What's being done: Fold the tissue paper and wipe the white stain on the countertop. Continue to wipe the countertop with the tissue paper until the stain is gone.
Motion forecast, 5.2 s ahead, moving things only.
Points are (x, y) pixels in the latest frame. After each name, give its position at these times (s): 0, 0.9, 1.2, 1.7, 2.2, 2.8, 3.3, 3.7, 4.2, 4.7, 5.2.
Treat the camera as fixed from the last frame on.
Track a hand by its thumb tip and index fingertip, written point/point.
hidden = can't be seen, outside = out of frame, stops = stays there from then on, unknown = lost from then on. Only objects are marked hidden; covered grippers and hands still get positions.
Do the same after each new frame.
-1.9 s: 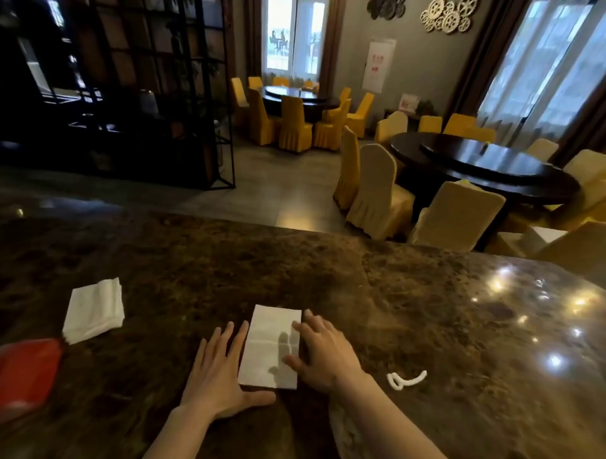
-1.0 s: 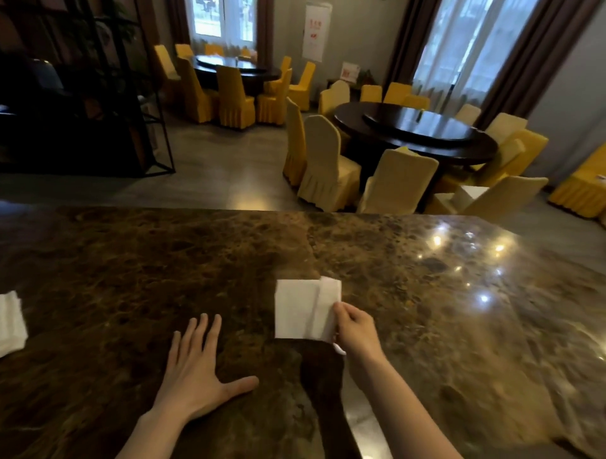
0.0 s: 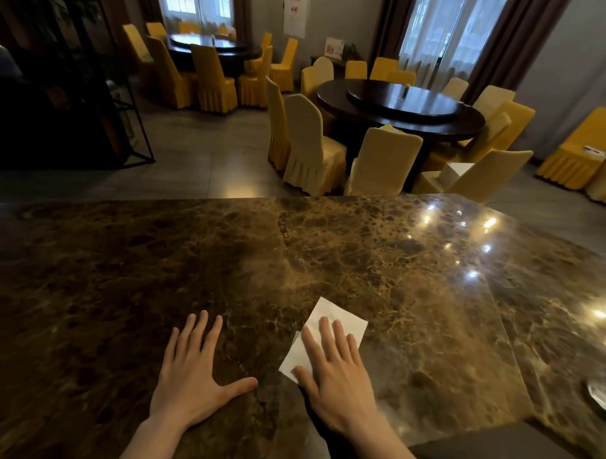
folded white tissue: (323, 341) (321, 325) (335, 317) (345, 309) (342, 299) (324, 305) (334, 312) (346, 304) (346, 311) (339, 316) (356, 303)
right hand: (295, 365)/(306, 325) (294, 344)/(307, 309) (313, 336)/(322, 305) (352, 294)/(347, 296) (333, 323)/(334, 297) (323, 344)/(312, 314) (331, 338)/(328, 319) (340, 332)/(335, 309) (344, 334)/(337, 328) (336, 336)/(336, 338) (357, 316)/(353, 316)

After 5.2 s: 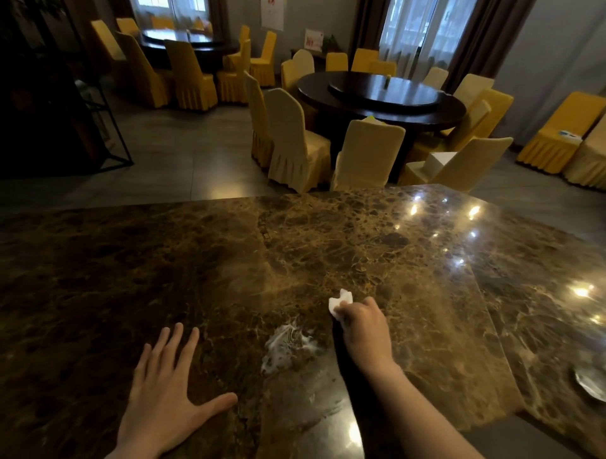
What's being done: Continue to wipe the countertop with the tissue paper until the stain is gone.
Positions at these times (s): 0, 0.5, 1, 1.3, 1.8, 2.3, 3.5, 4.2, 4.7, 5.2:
folded white tissue: (340, 304) (283, 343) (299, 343) (275, 333) (307, 322) (310, 327) (314, 323) (348, 317) (315, 304) (297, 312)
left hand: (236, 392)/(189, 322) (234, 391)/(188, 322) (235, 394)/(187, 323) (234, 407)/(185, 326) (229, 409)/(181, 332) stops
right hand: (342, 317)/(338, 318) (279, 372)/(271, 365) (295, 370)/(292, 368) (277, 351)/(270, 347) (307, 341)/(301, 339) (306, 354)/(302, 351) (311, 343)/(303, 338) (347, 330)/(340, 327) (321, 318)/(311, 315) (294, 328)/(291, 332)

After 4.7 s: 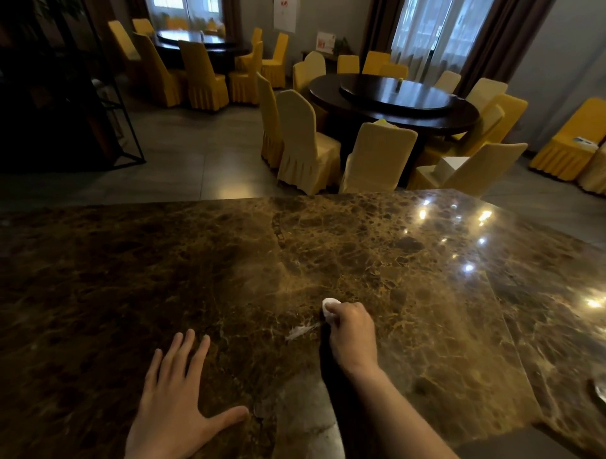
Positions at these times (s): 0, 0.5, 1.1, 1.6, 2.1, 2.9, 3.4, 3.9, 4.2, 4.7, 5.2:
folded white tissue: (330, 307) (312, 314) (262, 348) (274, 351) (277, 356) (354, 321) (337, 331) (329, 323) (275, 324) (268, 351) (295, 337)
right hand: (336, 321)/(326, 317) (309, 329)/(306, 334) (262, 372)/(252, 354) (272, 384)/(264, 368) (277, 393)/(269, 377) (353, 333)/(347, 331) (336, 349)/(328, 342) (331, 338)/(322, 337) (277, 344)/(267, 342) (267, 382)/(260, 369) (293, 359)/(283, 353)

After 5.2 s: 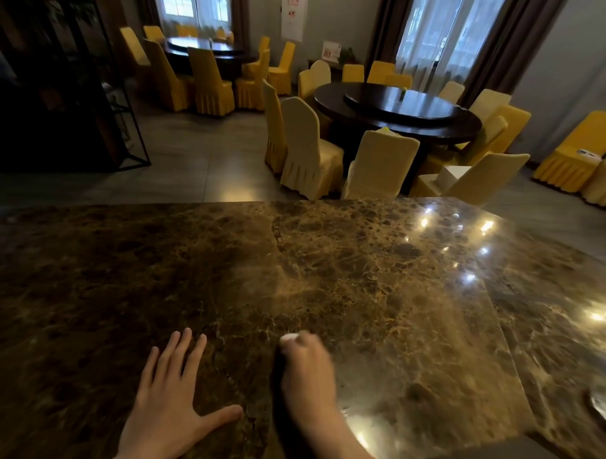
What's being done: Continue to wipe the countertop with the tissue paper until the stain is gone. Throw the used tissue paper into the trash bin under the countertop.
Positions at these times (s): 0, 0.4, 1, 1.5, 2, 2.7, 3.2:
folded white tissue: (290, 339) (342, 322) (333, 323) (316, 331) (295, 355) outside outside
right hand: (288, 360)/(278, 354) (342, 337)/(335, 335) (339, 343)/(328, 332) (324, 356)/(312, 348) (305, 377)/(290, 368) outside outside

